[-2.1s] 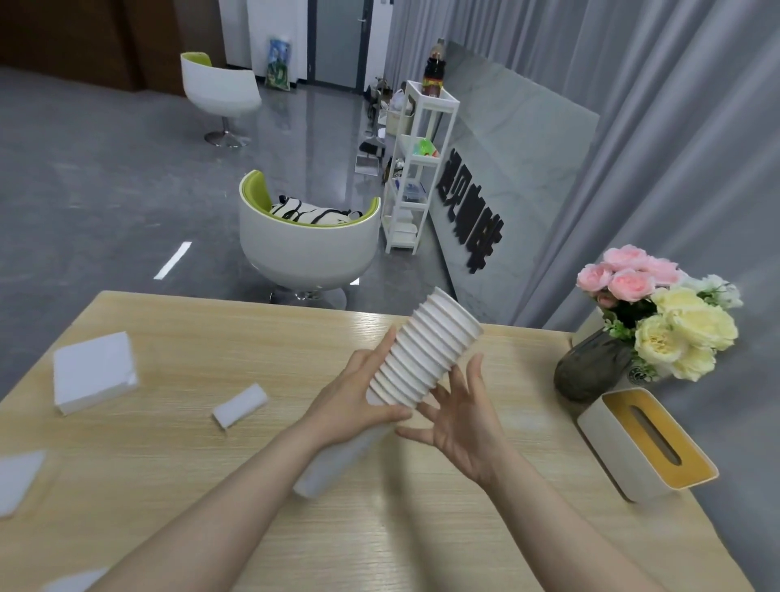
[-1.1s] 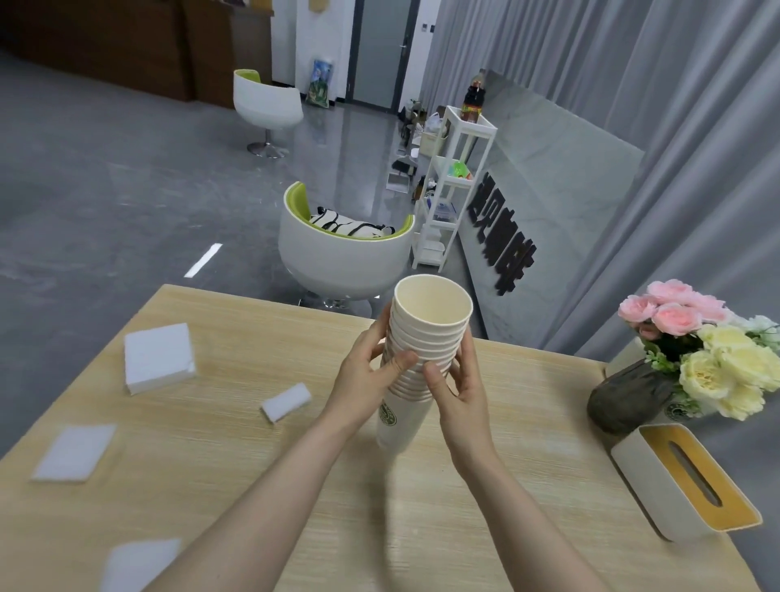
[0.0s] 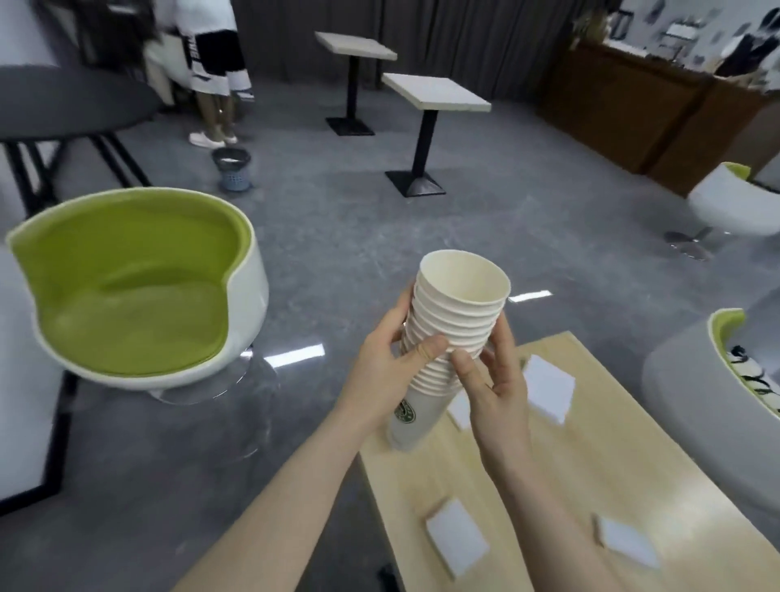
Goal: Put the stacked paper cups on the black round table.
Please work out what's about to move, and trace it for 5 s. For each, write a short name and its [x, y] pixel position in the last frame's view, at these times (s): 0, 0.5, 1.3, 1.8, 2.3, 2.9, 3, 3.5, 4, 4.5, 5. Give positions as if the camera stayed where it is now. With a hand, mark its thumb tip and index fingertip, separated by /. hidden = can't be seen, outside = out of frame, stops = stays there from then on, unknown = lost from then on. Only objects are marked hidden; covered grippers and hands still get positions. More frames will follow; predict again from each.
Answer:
stack of white paper cups: [441, 350] [238, 171] [257, 76] [272, 35] [207, 1] outside outside outside outside outside outside
left hand: [449, 335]/[420, 274] [269, 184]/[251, 150] [273, 93]/[255, 73] [274, 50]/[253, 36] [204, 12]/outside outside outside outside outside outside outside
right hand: [452, 349]/[488, 297] [276, 199]/[298, 165] [275, 101]/[286, 79] [276, 61]/[279, 41] [208, 26]/[205, 3] [126, 6]/outside [114, 1]/outside outside outside outside outside

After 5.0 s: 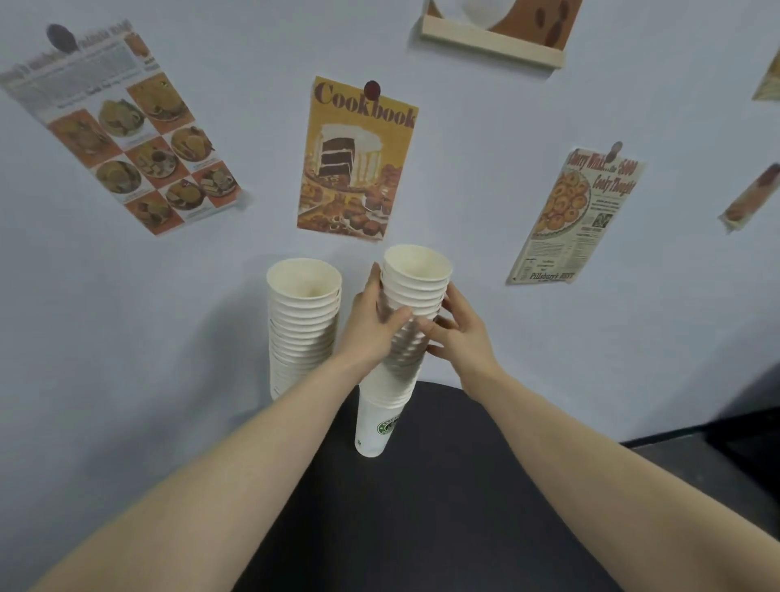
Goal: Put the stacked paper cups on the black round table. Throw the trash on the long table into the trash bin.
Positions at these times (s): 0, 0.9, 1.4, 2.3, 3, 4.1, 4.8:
left hand: [411, 306]/[380, 260] outside unknown
right hand: [417, 320]/[437, 275] outside unknown

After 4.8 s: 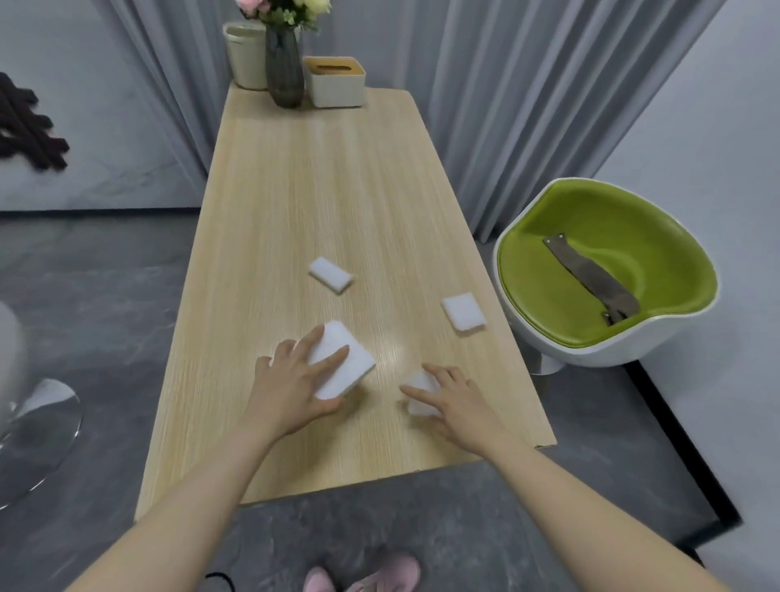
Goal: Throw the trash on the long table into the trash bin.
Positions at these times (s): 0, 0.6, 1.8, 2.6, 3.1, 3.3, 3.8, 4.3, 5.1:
large thick white foam block: [338, 360] [591, 358] hidden hidden hidden hidden hidden hidden hidden
flat square white foam piece: [423, 393] [705, 444] hidden hidden hidden hidden hidden hidden hidden
left hand: [344, 398]/[345, 342] [587, 404]/[602, 346] unknown
right hand: [432, 411]/[401, 380] [687, 464]/[677, 402] unknown

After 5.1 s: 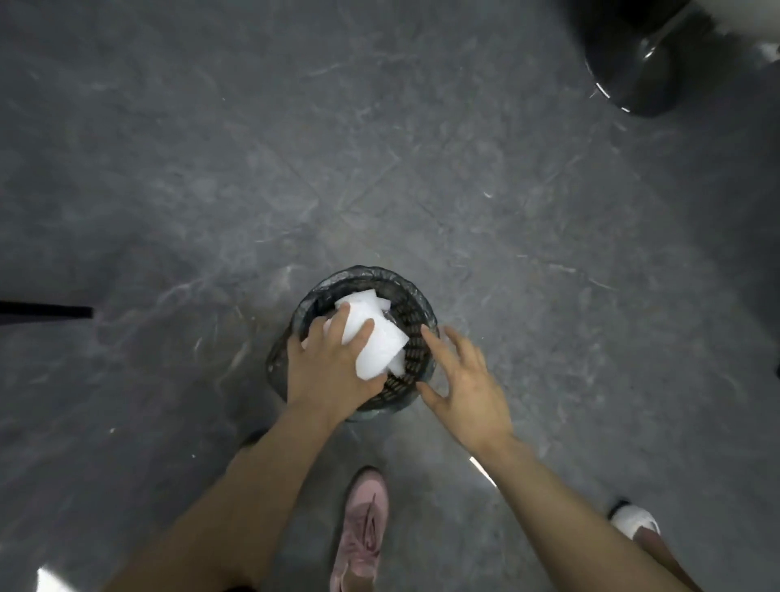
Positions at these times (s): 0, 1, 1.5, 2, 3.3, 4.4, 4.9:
large thick white foam block: [369, 339] [354, 366] stops

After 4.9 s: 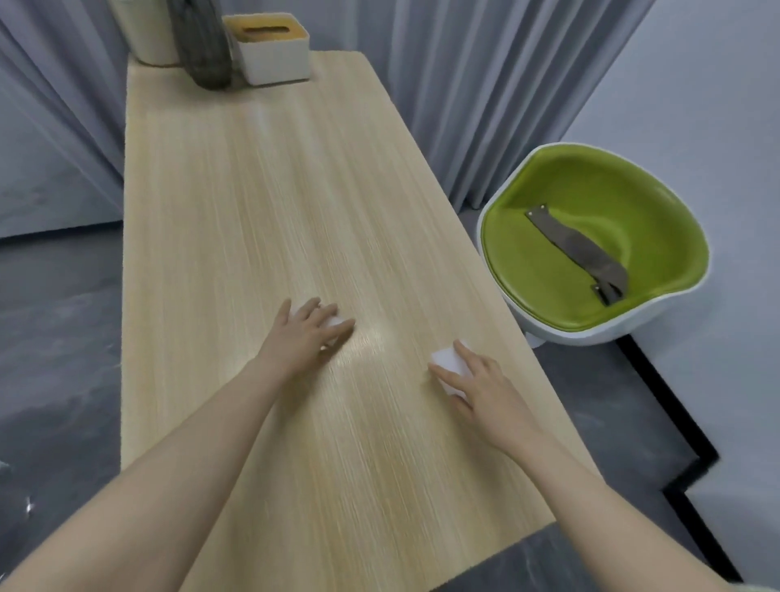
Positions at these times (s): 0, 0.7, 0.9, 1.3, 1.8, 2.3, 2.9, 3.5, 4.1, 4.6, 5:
flat square white foam piece: [451, 369] [591, 505] outside outside hidden hidden hidden hidden hidden hidden hidden
small oblong white foam piece: [327, 321] [503, 438] [645, 575] outside hidden hidden hidden hidden hidden hidden hidden
left hand: [332, 341]/[352, 314] [503, 470]/[529, 439] outside outside unknown
right hand: [451, 388]/[429, 360] [584, 545]/[569, 489] outside outside unknown

